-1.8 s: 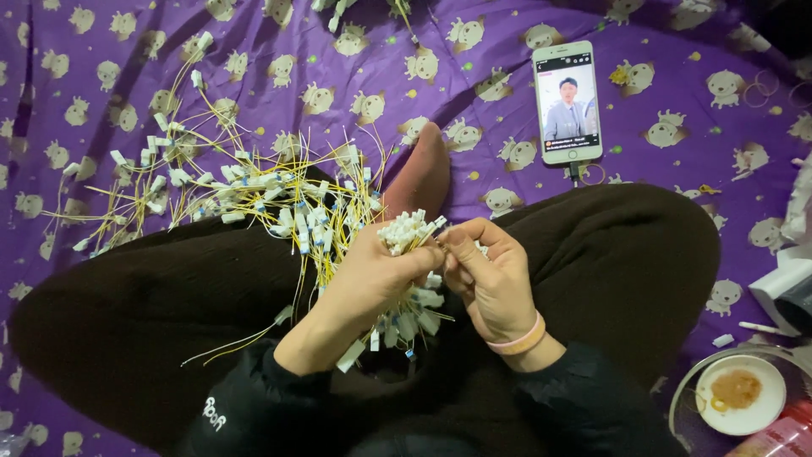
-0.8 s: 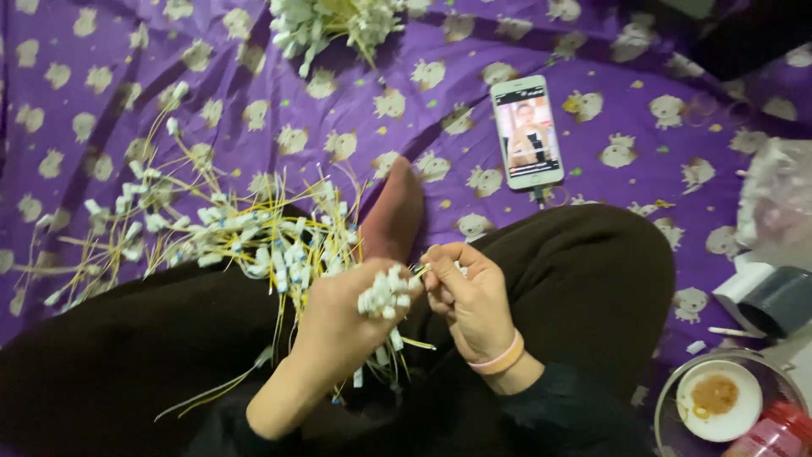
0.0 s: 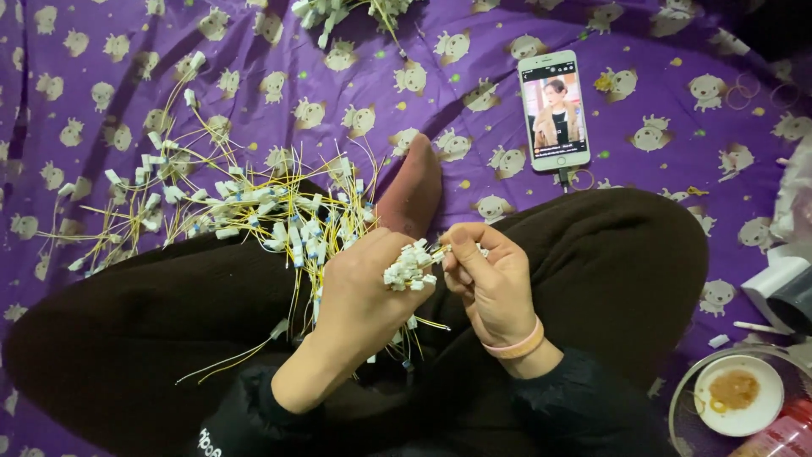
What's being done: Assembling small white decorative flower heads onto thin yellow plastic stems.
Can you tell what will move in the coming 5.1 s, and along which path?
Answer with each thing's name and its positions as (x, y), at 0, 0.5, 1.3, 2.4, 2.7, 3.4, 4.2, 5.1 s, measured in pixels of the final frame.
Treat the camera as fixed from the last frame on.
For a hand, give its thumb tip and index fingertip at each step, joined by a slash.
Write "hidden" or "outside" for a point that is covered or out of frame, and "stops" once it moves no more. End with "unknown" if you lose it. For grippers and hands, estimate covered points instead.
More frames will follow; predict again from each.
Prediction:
bundle of yellow stems with white heads: (391, 268) (398, 269) (392, 280) (359, 345) (346, 313) (356, 292) (376, 305) (365, 301)
handful of small white heads: (482, 253) (481, 256) (478, 263) hidden hidden hidden (470, 278) (454, 290)
yellow stem with white end: hidden hidden hidden (396, 271) (432, 233) (393, 317) (377, 337) (354, 339)
left hand: (435, 278)/(421, 257) (435, 274)/(429, 252) (412, 277)/(422, 250) (389, 332)/(413, 324) (389, 311)/(395, 300) (395, 276)/(399, 281) (417, 296)/(410, 308) (409, 294)/(396, 306)
right hand: (456, 227)/(443, 237) (451, 232)/(441, 238) (444, 244)/(440, 247) (422, 287)/(415, 319) (421, 301)/(423, 338) (422, 299)/(417, 304) (436, 259)/(428, 271) (442, 247)/(427, 244)

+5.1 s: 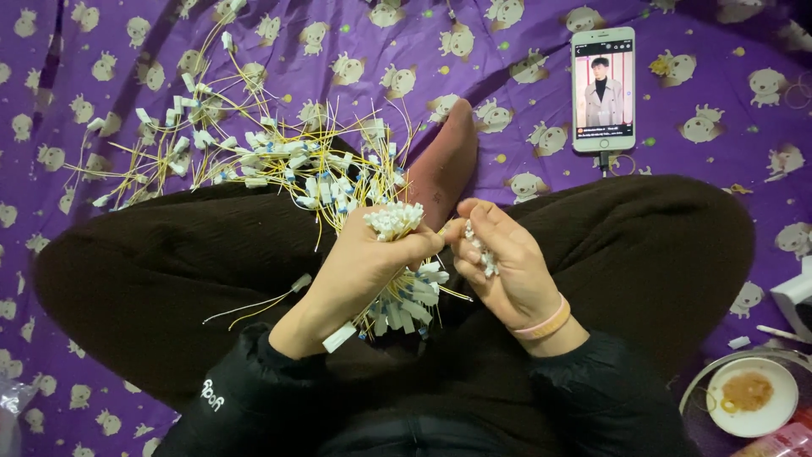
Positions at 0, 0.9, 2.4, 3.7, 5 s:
bundle of yellow stems with white heads: (398, 250) (399, 252) (403, 256) (376, 247) (390, 246)
handful of small white heads: (483, 254) (487, 259) (491, 262) (523, 245) (497, 258)
yellow stem with white end: hidden hidden hidden (411, 243) (473, 171)
left hand: (444, 247)/(429, 258) (442, 249)/(430, 257) (443, 271)/(431, 273) (401, 234)/(410, 244) (425, 237)/(437, 212)
right hand: (477, 209)/(460, 205) (464, 234)/(446, 215) (472, 230)/(450, 226) (528, 190)/(495, 196) (458, 254)/(445, 256)

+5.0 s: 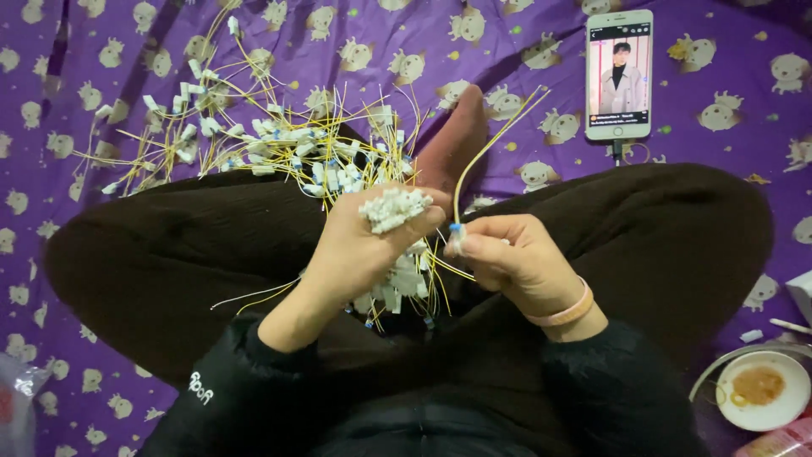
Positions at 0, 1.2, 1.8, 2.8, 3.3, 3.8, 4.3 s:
bundle of yellow stems with white heads: (395, 231) (417, 231) (417, 233) (409, 232) (408, 231) (414, 232) (415, 232)
yellow stem with white end: (480, 155) (425, 264) (407, 277) (395, 286) stops
left hand: (431, 222)/(443, 196) (448, 234)/(447, 242) (458, 236)/(455, 257) (440, 235)/(450, 250) (446, 223)/(444, 245) (455, 236)/(454, 247) (451, 244)/(450, 252)
right hand: (464, 240)/(451, 242) (477, 207)/(472, 208) (489, 196)/(469, 197) (489, 203)/(475, 191) (480, 216)/(469, 198) (471, 223)/(458, 207) (474, 225)/(463, 214)

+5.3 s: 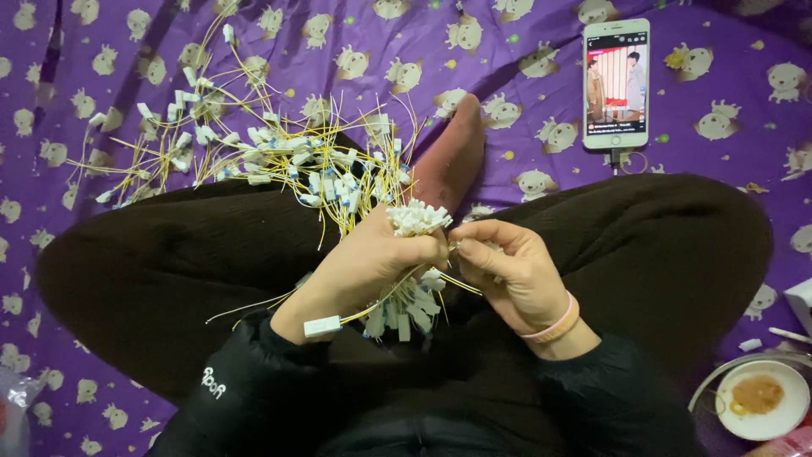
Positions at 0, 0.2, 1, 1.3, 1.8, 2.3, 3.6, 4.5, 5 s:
bundle of yellow stems with white heads: (414, 246) (413, 249) (343, 234) (376, 207) (381, 198) (372, 196) (424, 235) (410, 242) (412, 240)
handful of small white heads: hidden hidden (512, 256) (492, 262) (462, 272) hidden hidden (489, 246) (489, 263)
yellow stem with white end: hidden hidden (439, 274) (437, 268) (426, 199) (417, 229) (433, 258) (383, 288) (384, 292)
left hand: (446, 263)/(444, 256) (446, 262)/(445, 257) (385, 242)/(385, 240) (406, 197)/(394, 214) (417, 175)/(414, 194) (404, 193)/(412, 186) (456, 238)/(443, 259) (441, 240)/(431, 261) (438, 246)/(424, 270)
right hand: (459, 247)/(455, 233) (456, 248)/(454, 234) (502, 201)/(480, 200) (432, 256)/(420, 246) (422, 268)/(412, 268) (414, 291)/(431, 311) (481, 213)/(468, 222) (479, 217)/(464, 196) (465, 222)/(447, 205)

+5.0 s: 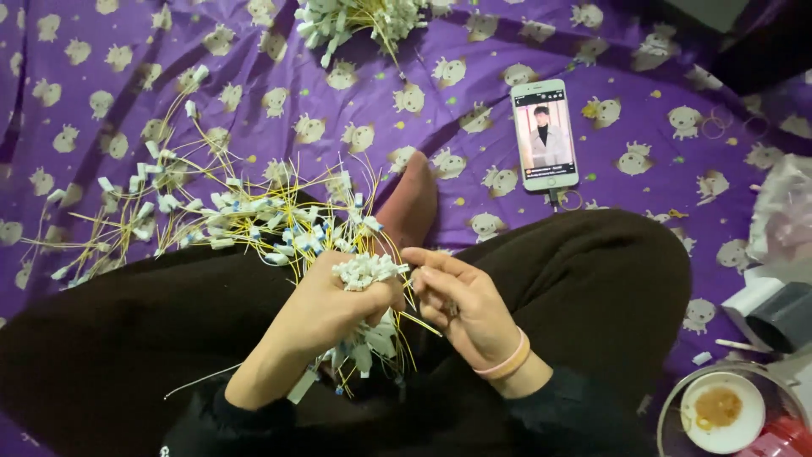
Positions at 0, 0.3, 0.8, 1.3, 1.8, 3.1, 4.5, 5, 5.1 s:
bundle of yellow stems with white heads: (368, 292) (366, 289) (372, 292) (365, 289) (368, 290) (264, 231) (367, 260) (383, 266) (389, 271)
handful of small white heads: (448, 305) (447, 279) (452, 282) (457, 286) (462, 290) (463, 301) hidden hidden hidden
yellow stem with white end: hidden hidden hidden hidden hidden hidden (407, 233) (398, 304) (394, 309)
left hand: (394, 296)/(382, 320) (397, 294)/(381, 319) (399, 298)/(385, 322) (396, 292)/(379, 318) (396, 291)/(381, 315) (307, 229)/(312, 221) (400, 257)/(395, 258) (418, 266)/(415, 275) (419, 279)/(415, 285)
right hand: (422, 268)/(406, 252) (426, 275)/(418, 264) (428, 272)/(418, 271) (427, 281)/(416, 268) (419, 283)/(416, 270) (450, 259)/(431, 251) (399, 308)/(390, 301) (446, 247)/(434, 244) (449, 248)/(436, 244)

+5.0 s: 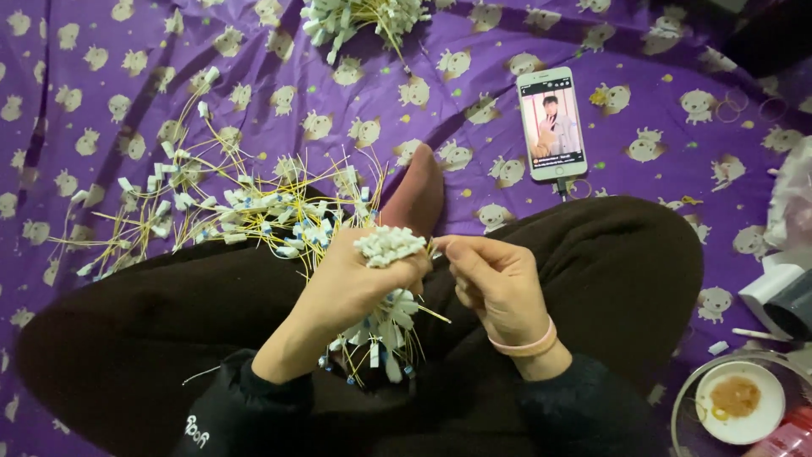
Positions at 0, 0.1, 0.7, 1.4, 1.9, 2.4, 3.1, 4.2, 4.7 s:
bundle of yellow stems with white heads: (388, 267) (394, 272) (397, 276) (388, 272) (393, 271) (389, 274) (402, 283) (387, 273) (389, 275)
handful of small white heads: hidden hidden hidden (464, 281) hidden hidden (478, 270) (472, 263) (482, 256)
yellow stem with white end: (403, 305) (400, 310) (382, 307) (372, 310) (372, 311) (371, 311) (376, 314) (411, 295) (434, 260)
left hand: (423, 267)/(420, 275) (424, 279)/(420, 286) (430, 280)/(423, 291) (424, 276)/(405, 300) (427, 274)/(416, 289) (423, 281)/(416, 290) (426, 268)/(423, 276) (422, 272)/(419, 286) (430, 281)/(432, 261)
right hand: (450, 247)/(438, 243) (453, 248)/(441, 244) (448, 246)/(439, 255) (452, 238)/(442, 233) (445, 257)/(432, 247) (447, 248)/(436, 261) (451, 250)/(439, 255) (447, 247)/(437, 258) (457, 233)/(445, 241)

